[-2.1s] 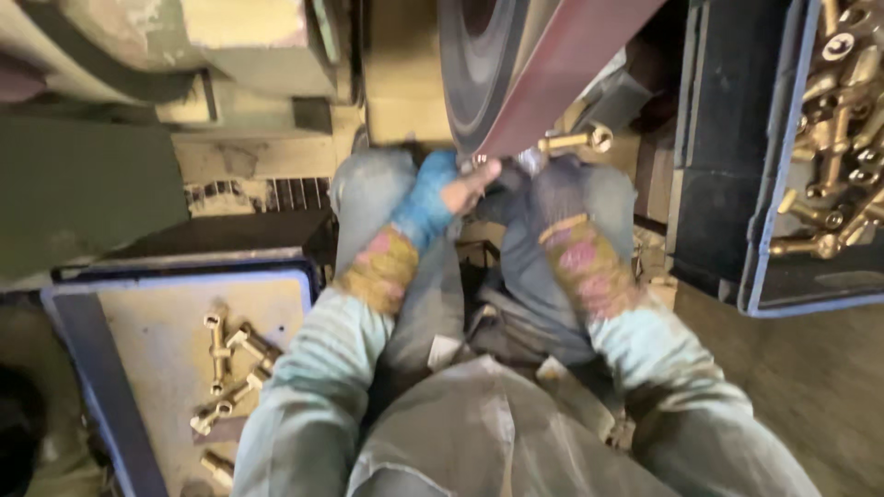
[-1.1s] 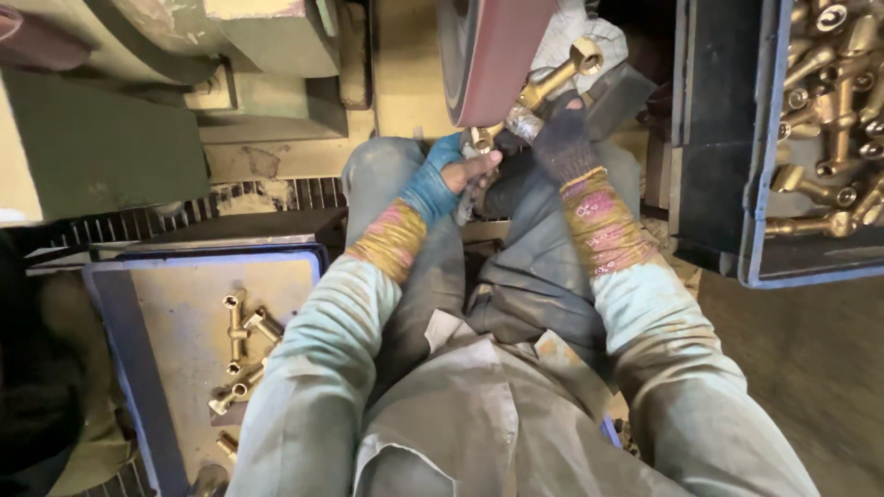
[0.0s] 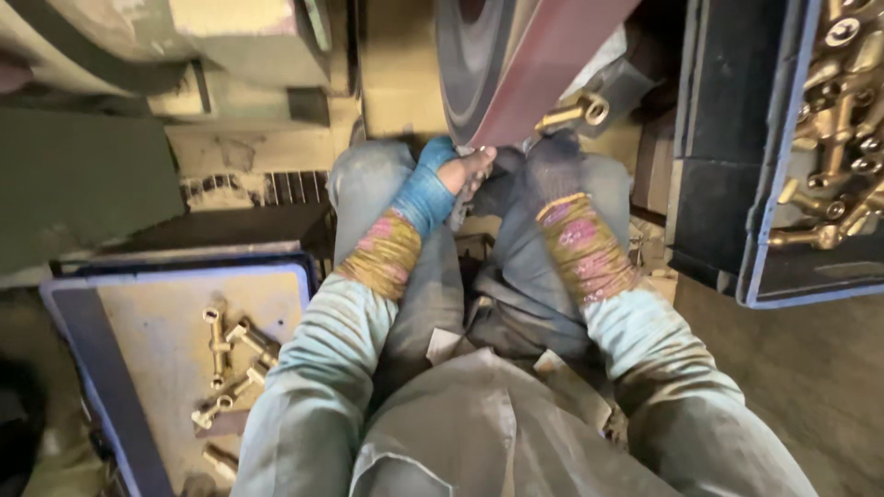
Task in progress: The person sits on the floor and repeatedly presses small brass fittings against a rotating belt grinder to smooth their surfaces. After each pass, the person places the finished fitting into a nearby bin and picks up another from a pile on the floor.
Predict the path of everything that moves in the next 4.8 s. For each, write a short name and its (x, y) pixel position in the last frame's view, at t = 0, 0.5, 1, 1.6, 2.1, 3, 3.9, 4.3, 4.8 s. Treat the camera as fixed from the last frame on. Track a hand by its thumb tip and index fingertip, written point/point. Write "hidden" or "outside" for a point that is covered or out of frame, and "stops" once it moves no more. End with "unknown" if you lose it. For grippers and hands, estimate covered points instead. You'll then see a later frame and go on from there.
brass cross-shaped pipe fitting: (541, 127) (541, 152) (499, 321) (537, 146) (532, 100) (540, 136) (537, 184) (528, 107) (533, 124)
small gray rag: (464, 202) (458, 207) (442, 240) (458, 239) (469, 199) (457, 204) (451, 248) (463, 212) (471, 207)
left hand: (493, 152)/(480, 174) (492, 185)/(483, 192) (452, 266)/(456, 257) (491, 212)/(486, 195) (496, 152)/(486, 156) (491, 166)/(482, 169) (476, 214)/(478, 217) (492, 170)/(484, 169) (497, 162)/(490, 166)
right hand: (506, 167)/(530, 133) (506, 197)/(531, 159) (510, 320)/(527, 272) (540, 153)/(553, 121) (517, 121)/(530, 95) (523, 174)/(529, 158) (522, 195)/(535, 171) (524, 119)/(537, 100) (525, 121)/(533, 100)

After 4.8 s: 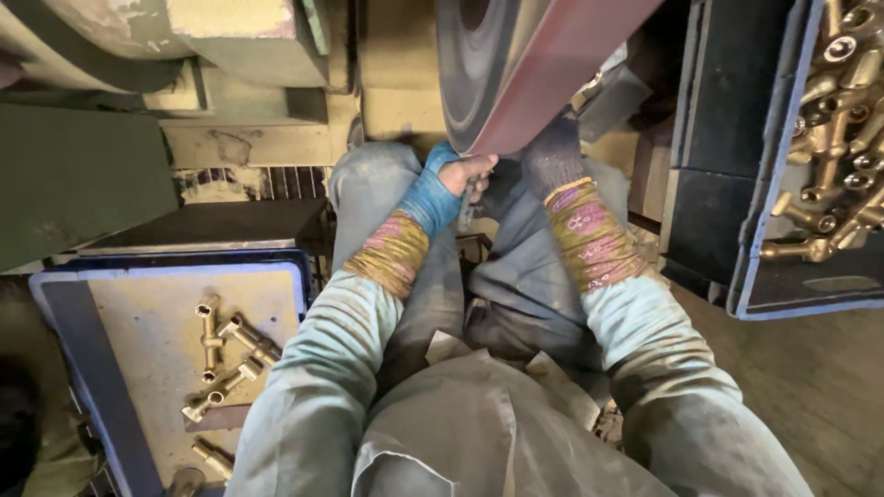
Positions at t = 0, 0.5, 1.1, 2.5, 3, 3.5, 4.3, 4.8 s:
brass cross-shaped pipe fitting: (532, 116) (537, 136) (519, 246) hidden hidden hidden (261, 317) (261, 317)
brass cross-shaped pipe fitting: hidden hidden hidden hidden (722, 185) (712, 232) (507, 294) (495, 284)
small gray rag: (470, 203) (460, 210) (453, 249) (261, 250) (270, 223) (335, 215) (459, 267) (464, 246)
left hand: (496, 157)/(489, 161) (490, 159)/(484, 166) (463, 231)/(472, 208) (284, 254)/(269, 237) (292, 229)/(276, 220) (354, 245)/(351, 228) (491, 296)/(483, 242) (489, 277)/(477, 223)
right hand: (525, 115)/(534, 95) (523, 143)/(523, 126) (502, 255)/(514, 235) (754, 172)/(765, 155) (727, 186)/(721, 177) (690, 246)/(703, 237) (470, 297)/(493, 261) (469, 314)/(474, 259)

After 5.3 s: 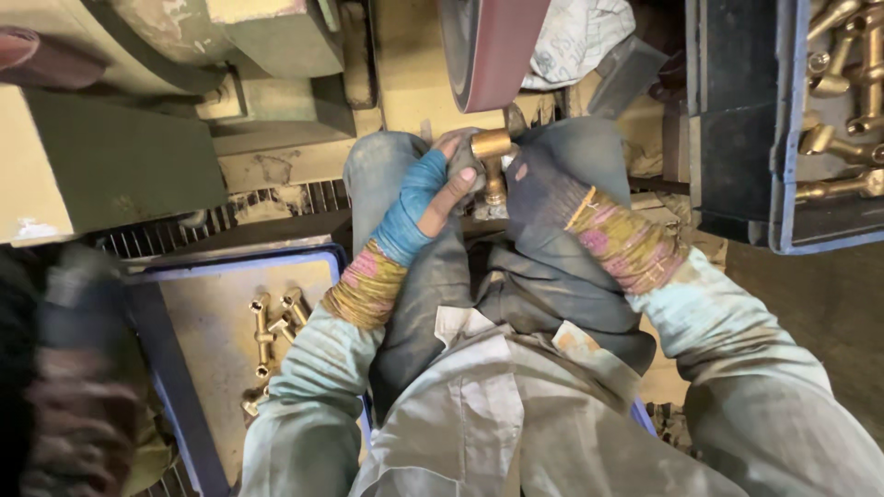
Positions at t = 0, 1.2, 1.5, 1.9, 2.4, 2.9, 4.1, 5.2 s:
brass cross-shaped pipe fitting: (495, 182) (488, 156) (489, 138) (484, 167) (482, 176) (488, 166) (492, 175) (484, 183)
small gray rag: (466, 159) (466, 143) (465, 134) (459, 137) (460, 133) (466, 130) (462, 140) (453, 145)
left hand: (469, 173)/(473, 135) (475, 128)/(484, 129) (476, 126)/(486, 124) (473, 144)/(473, 120) (470, 132)/(475, 132) (474, 126)/(482, 118) (475, 137)/(483, 130) (468, 147)/(470, 131)
right hand: (477, 208)/(475, 164) (493, 180)/(473, 161) (478, 153)/(467, 138) (471, 193)/(464, 173) (468, 190)/(458, 169) (479, 187)/(469, 166) (475, 186)/(470, 166) (466, 192)/(455, 163)

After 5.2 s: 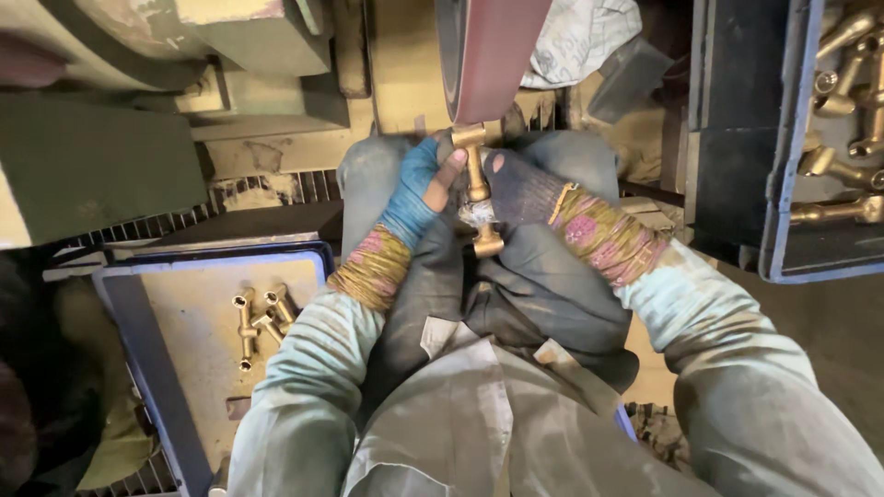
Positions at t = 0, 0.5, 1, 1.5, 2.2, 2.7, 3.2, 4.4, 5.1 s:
brass cross-shaped pipe fitting: (478, 191) (481, 157) (477, 184) (477, 185) (480, 181) (507, 224) (474, 261) (472, 177) (476, 180)
small gray rag: (446, 150) (450, 139) (446, 145) (457, 141) (455, 146) (401, 212) (441, 213) (449, 142) (452, 143)
left hand: (462, 153)/(464, 135) (461, 125)/(474, 124) (460, 158)/(461, 133) (473, 145)/(476, 128) (469, 141)/(475, 145) (403, 216)/(411, 197) (474, 249)/(467, 219) (465, 148)/(466, 127) (465, 138)/(475, 141)
right hand: (458, 199)/(449, 169) (463, 156)/(457, 147) (462, 207)/(459, 182) (455, 201)/(455, 179) (463, 198)/(462, 180) (511, 243)/(504, 208) (472, 271)/(464, 224) (457, 204)/(459, 170) (468, 198)/(466, 172)

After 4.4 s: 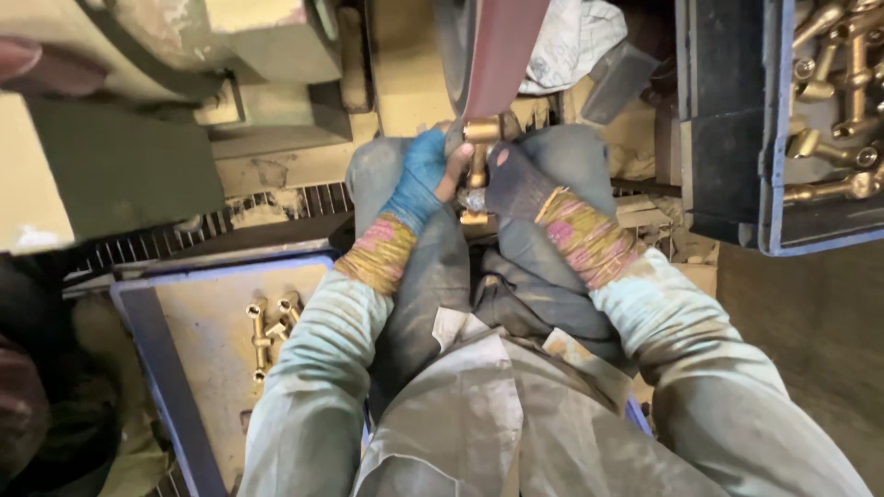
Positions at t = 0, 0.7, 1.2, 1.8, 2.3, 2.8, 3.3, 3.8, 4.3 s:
brass cross-shaped pipe fitting: (478, 174) (480, 179) (487, 161) (475, 183) (475, 177) (481, 189) (495, 221) (483, 196) (480, 152)
small gray rag: (454, 141) (455, 144) (460, 150) (446, 149) (449, 152) (447, 152) (455, 206) (452, 149) (453, 146)
left hand: (470, 146)/(470, 125) (468, 138)/(478, 141) (470, 140)/(482, 140) (463, 153)/(466, 138) (460, 144)/(468, 143) (466, 161)/(473, 137) (502, 217)/(474, 187) (466, 153)/(469, 135) (462, 132)/(474, 139)
right hand: (463, 200)/(464, 168) (474, 195)/(470, 171) (480, 195)/(474, 171) (461, 206)/(461, 178) (456, 184)/(460, 169) (478, 204)/(465, 164) (490, 228)/(476, 190) (470, 190)/(460, 168) (476, 175)/(464, 162)

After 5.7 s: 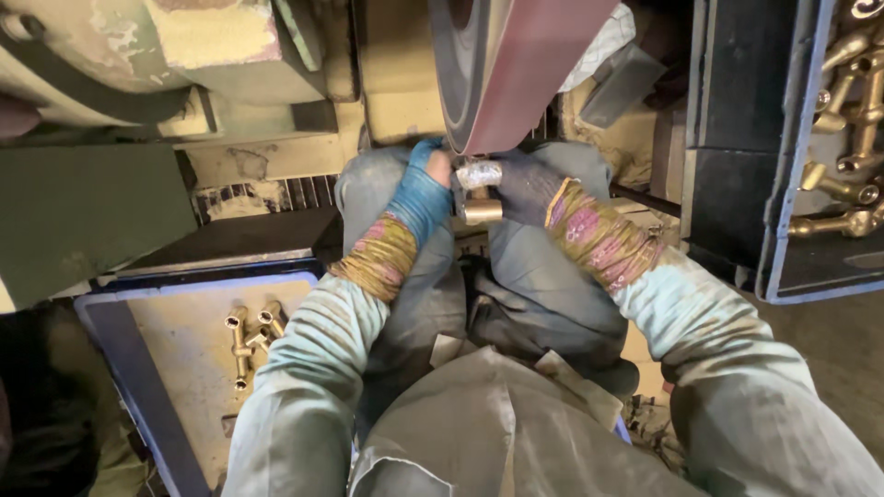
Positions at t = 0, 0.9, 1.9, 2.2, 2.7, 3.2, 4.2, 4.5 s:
brass cross-shaped pipe fitting: (478, 168) (478, 179) (542, 155) (522, 101) (526, 115) (530, 129) (534, 154) (521, 97)
small gray rag: (454, 166) (452, 160) (461, 245) (472, 213) (473, 206) (465, 203) (457, 244) (462, 214)
left hand: (469, 154)/(481, 146) (461, 143)/(470, 151) (486, 217)/(481, 200) (494, 162)/(486, 166) (492, 151)/(487, 159) (487, 151)/(483, 168) (485, 216)/(482, 194) (485, 167)/(479, 172)
right hand: (469, 208)/(452, 186) (460, 207)/(465, 195) (584, 136)/(542, 124) (514, 82)/(509, 74) (470, 61)/(476, 40) (494, 170)/(501, 145) (521, 169)/(531, 138) (535, 118)/(539, 101)

